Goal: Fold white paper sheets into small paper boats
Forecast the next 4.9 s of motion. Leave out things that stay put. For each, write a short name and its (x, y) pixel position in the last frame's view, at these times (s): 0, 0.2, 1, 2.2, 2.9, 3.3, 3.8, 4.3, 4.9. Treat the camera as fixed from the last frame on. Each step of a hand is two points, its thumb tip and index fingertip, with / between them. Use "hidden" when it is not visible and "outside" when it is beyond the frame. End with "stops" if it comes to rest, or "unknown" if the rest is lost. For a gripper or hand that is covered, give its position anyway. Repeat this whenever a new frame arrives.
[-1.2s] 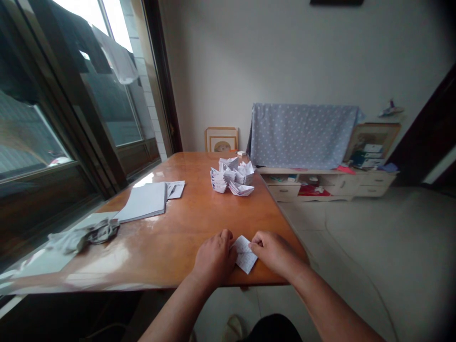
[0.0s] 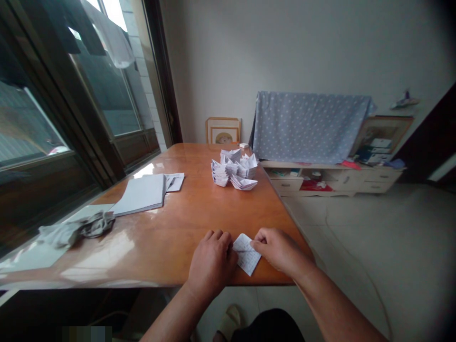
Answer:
left hand: (229, 251)/(230, 253) (228, 252)/(231, 251) (236, 255)/(245, 246) (235, 255)/(242, 247) (239, 257)/(248, 249) (240, 256)/(248, 251) (241, 256)/(247, 251) (239, 256)/(247, 251) (230, 250)/(243, 242)
right hand: (252, 242)/(257, 248) (253, 242)/(257, 248) (260, 246)/(261, 247) (261, 247)/(247, 236) (262, 249)/(248, 241) (254, 266)/(247, 256) (250, 265)/(249, 258) (269, 259)/(263, 252) (248, 271)/(244, 256)

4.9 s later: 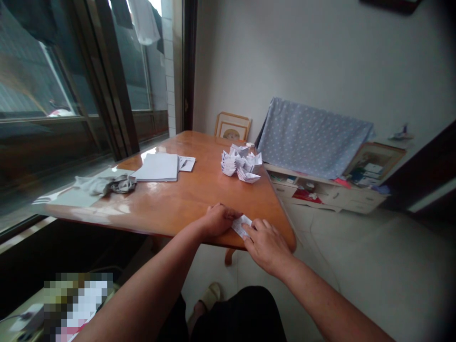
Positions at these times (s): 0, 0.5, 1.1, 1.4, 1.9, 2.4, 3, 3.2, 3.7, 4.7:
folded white paper: (242, 226) (240, 226) (242, 227) (243, 226) (250, 228) (264, 224) (260, 230) (259, 231) (257, 228) (255, 227)
left hand: (233, 221)/(243, 218) (236, 220)/(243, 220) (233, 218)/(243, 217) (235, 223)/(242, 218) (248, 225)/(247, 223) (250, 239)/(255, 228) (245, 234)/(250, 233) (247, 235)/(251, 233) (247, 235)/(248, 234) (246, 227)/(242, 229)
right hand: (246, 236)/(243, 228) (235, 243)/(236, 228) (242, 244)/(244, 227) (247, 238)/(245, 235) (261, 226)/(258, 231) (265, 232)/(263, 229) (272, 242)/(270, 245) (272, 247)/(267, 234) (267, 237)/(264, 237) (263, 228)/(267, 233)

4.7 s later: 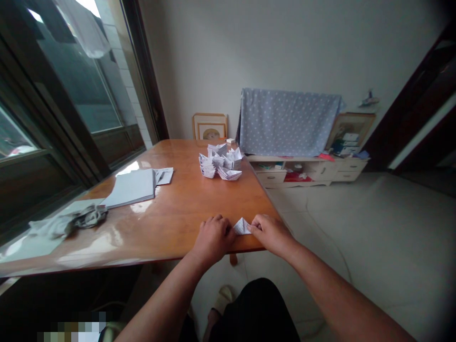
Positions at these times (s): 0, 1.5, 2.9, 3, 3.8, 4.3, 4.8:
left hand: (232, 230)/(229, 233) (235, 236)/(244, 228) (234, 234)/(242, 229) (234, 233)/(242, 229) (229, 229)/(241, 226) (232, 233)/(238, 226) (234, 234)/(239, 231)
right hand: (250, 226)/(255, 230) (252, 226)/(256, 230) (260, 225)/(262, 225) (263, 224)/(262, 225) (239, 250)/(234, 236) (233, 256)/(234, 239) (241, 240)/(240, 224)

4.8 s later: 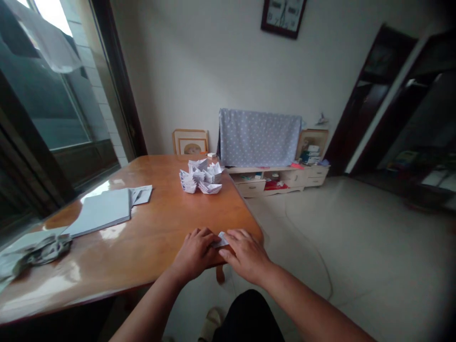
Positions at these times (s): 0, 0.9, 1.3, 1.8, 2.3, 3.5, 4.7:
folded white paper: (222, 239) (239, 282) outside outside outside outside outside
left hand: (216, 248)/(221, 244) (229, 286)/(230, 284) outside outside unknown
right hand: (223, 252)/(222, 236) (245, 284)/(241, 282) outside outside outside outside outside

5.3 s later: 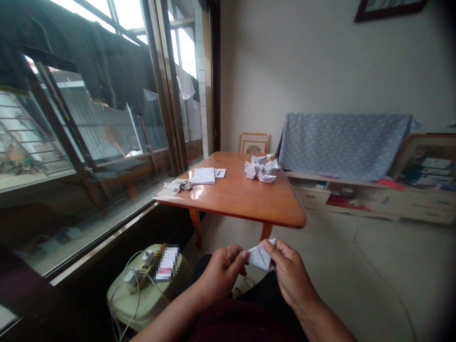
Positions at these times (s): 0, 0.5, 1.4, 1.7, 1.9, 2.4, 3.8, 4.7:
folded white paper: (260, 256) (258, 243) (255, 234) (256, 235) (255, 236) (256, 237) (253, 244) (254, 244)
left hand: (250, 253)/(248, 269) (245, 244)/(245, 262) (245, 241)/(250, 254) (251, 244)/(247, 238) (251, 246)/(246, 240) (253, 249)/(248, 242) (253, 244)/(250, 251) (248, 238)/(247, 251)
right hand: (266, 242)/(261, 248) (282, 233)/(271, 239) (266, 240)/(258, 248) (266, 240)/(260, 249) (265, 241)/(259, 249) (265, 240)/(260, 250) (265, 248)/(257, 250) (268, 243)/(262, 246)

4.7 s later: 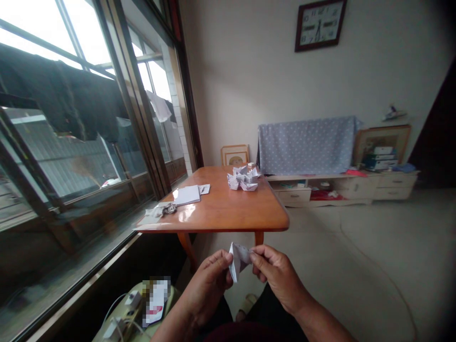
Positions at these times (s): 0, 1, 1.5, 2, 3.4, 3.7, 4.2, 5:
folded white paper: (239, 259) (234, 259) (246, 261) (240, 264) (241, 267) (240, 269) (241, 265) (244, 264)
left hand: (232, 254)/(232, 268) (231, 250)/(233, 264) (233, 254)/(233, 259) (229, 250)/(233, 251) (237, 265)/(242, 257) (233, 266)/(240, 264) (238, 261)/(238, 269) (245, 264)/(240, 264)
right hand: (252, 255)/(248, 259) (242, 278)/(238, 268) (252, 261)/(252, 269) (249, 260)/(246, 242) (248, 263)/(241, 256) (252, 268)/(241, 260) (243, 278)/(241, 268) (242, 278)/(238, 274)

